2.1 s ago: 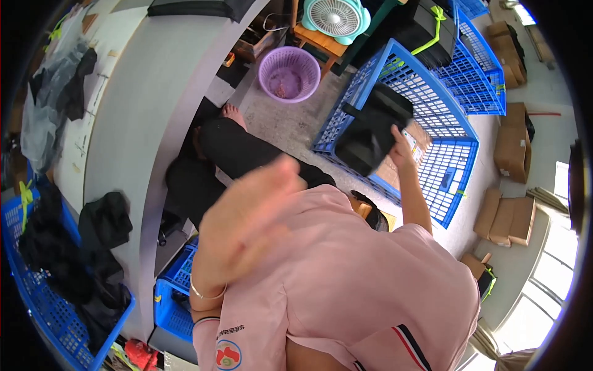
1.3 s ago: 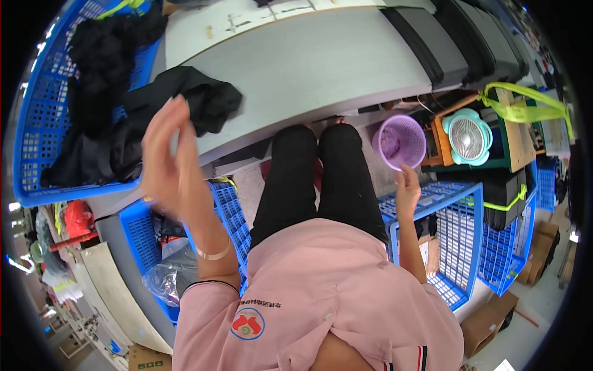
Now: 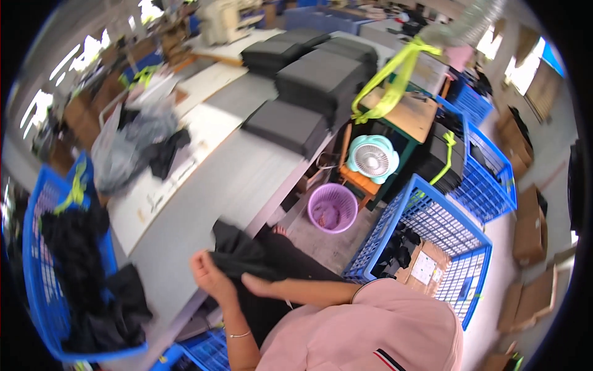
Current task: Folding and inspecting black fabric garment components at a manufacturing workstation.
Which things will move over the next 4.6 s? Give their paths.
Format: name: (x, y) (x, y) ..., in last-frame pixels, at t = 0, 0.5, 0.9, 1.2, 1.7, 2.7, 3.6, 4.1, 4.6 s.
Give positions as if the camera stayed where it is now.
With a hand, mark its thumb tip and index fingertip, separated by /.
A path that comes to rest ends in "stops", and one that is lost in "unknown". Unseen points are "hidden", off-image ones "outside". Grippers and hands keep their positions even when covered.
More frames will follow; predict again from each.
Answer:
black fabric sleeve with loop: (241, 255) (211, 271) (246, 292) (258, 292) (275, 287) (237, 298) (234, 292) (211, 287) (190, 231)
left hand: (208, 254)/(213, 254) (178, 254)/(183, 257) (209, 263)/(211, 266) (226, 274)/(237, 270) (277, 302)/(269, 273) (201, 244)/(210, 243) (223, 253)/(214, 241) (220, 274)/(213, 261) (207, 271)/(205, 260)
right hand: (233, 270)/(226, 262) (249, 279)/(251, 249) (251, 274)/(242, 272) (244, 257)/(246, 269) (264, 275)/(261, 280) (260, 294)/(260, 296) (244, 227)/(237, 229) (244, 269)/(239, 261) (214, 195)/(211, 189)

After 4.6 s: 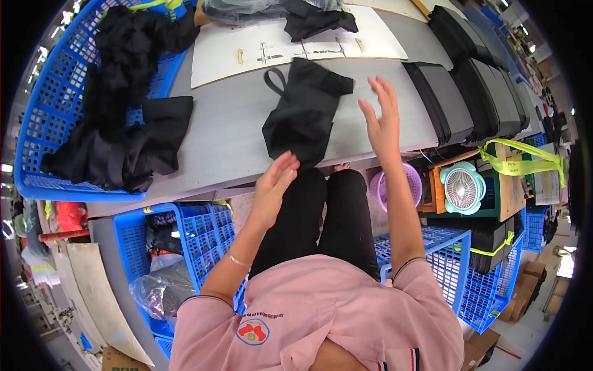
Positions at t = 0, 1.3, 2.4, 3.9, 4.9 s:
black fabric sleeve with loop: (304, 113) (309, 106) (309, 108) (306, 113) (320, 101)
dark gray stiff insert panel: (447, 100) (447, 100) (447, 100) (347, 193) (328, 172)
left hand: (286, 166)/(288, 152) (303, 151)/(299, 143) (265, 141)/(261, 122) (365, 204)/(369, 194) (302, 155)/(307, 145)
right hand: (362, 103)/(362, 94) (304, 149)/(309, 144) (380, 125)/(394, 107) (370, 235)/(383, 218) (344, 201)/(349, 174)

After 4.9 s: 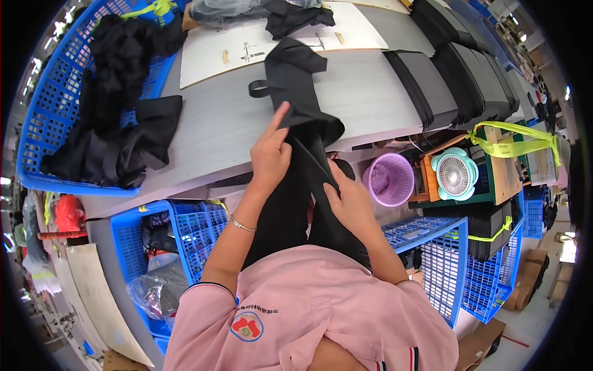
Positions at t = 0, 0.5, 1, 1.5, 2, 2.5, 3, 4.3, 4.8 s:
black fabric sleeve with loop: (296, 91) (323, 129) (337, 132) (327, 140) (321, 135) (316, 127) (314, 122) (333, 198) (413, 259)
dark gray stiff insert panel: (313, 162) (329, 195) (339, 193) hidden hidden hidden hidden hidden hidden
left hand: (284, 144)/(288, 134) (315, 199)/(334, 178) (313, 185)/(319, 147) (320, 196)/(323, 156) (314, 192)/(313, 156) (284, 175)/(281, 155) (300, 179)/(304, 170) (296, 190)/(305, 189) (331, 216)/(334, 213)
right hand: (327, 186)/(330, 159) (329, 158)/(328, 147) (349, 157)/(339, 143) (352, 164)/(334, 153) (337, 151)/(325, 142) (304, 160)/(307, 145) (292, 169)/(290, 148) (356, 201)/(350, 189) (418, 266)/(417, 262)

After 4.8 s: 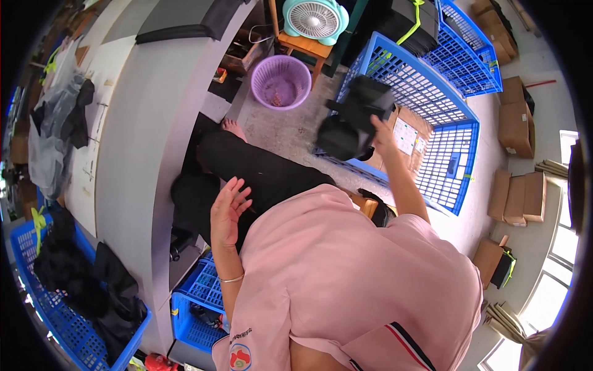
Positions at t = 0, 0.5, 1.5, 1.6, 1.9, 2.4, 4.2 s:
black fabric sleeve with loop: (355, 119) (373, 94) hidden hidden hidden hidden hidden
black fabric sleeve with loop: (116, 283) (116, 283) (129, 202) (131, 198) (145, 191) (190, 169) (159, 169)
left hand: (227, 191)/(235, 180) (188, 203)/(191, 194) (147, 209)/(144, 209) (150, 201)/(139, 199) (191, 201)/(181, 196) (162, 184)/(144, 186) (135, 188)/(139, 180)
right hand: (370, 116)/(367, 114) (399, 89)/(402, 89) (171, 205)/(159, 203) (176, 211)/(164, 211) (176, 195)/(161, 192) (154, 153)/(149, 121) (160, 189)/(156, 183)

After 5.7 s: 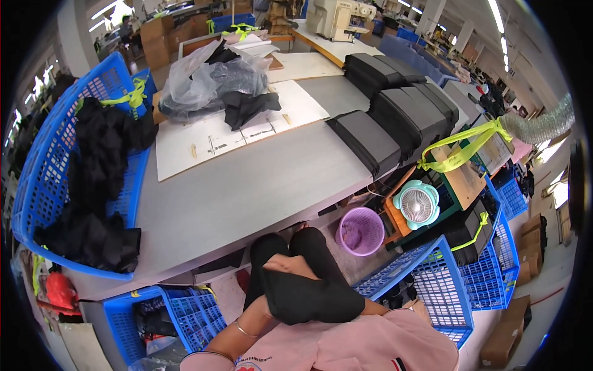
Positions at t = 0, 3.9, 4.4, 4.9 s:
black fabric sleeve with loop: (310, 297) (267, 279) (277, 283) (248, 196)
right hand: (271, 265)/(269, 264) (289, 246)/(287, 233) (292, 257)/(289, 248) (291, 173)/(287, 169)

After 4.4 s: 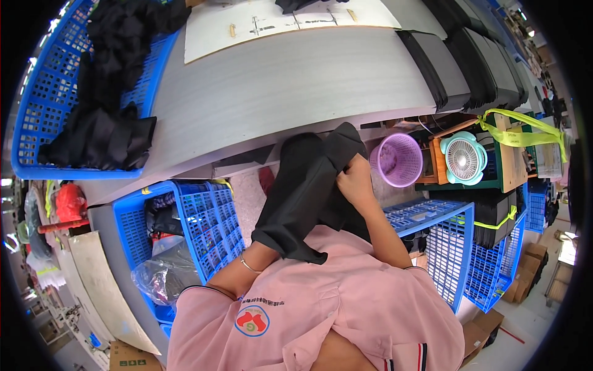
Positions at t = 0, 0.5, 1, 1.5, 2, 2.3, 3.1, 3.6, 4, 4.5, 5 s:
black fabric sleeve with loop: (306, 195) (294, 83) (300, 76) (304, 76) (294, 66) (292, 76) (292, 101) (288, 100) (296, 99) (291, 95) (270, 63)
right hand: (330, 168)/(330, 156) (355, 68)/(349, 63) (319, 114)/(311, 103) (295, 131)/(299, 127) (315, 103)/(324, 100) (332, 105)/(334, 98) (322, 58)/(320, 71) (309, 58)/(306, 59) (349, 59)/(346, 38) (355, 57)/(359, 44) (441, 82)/(449, 78)

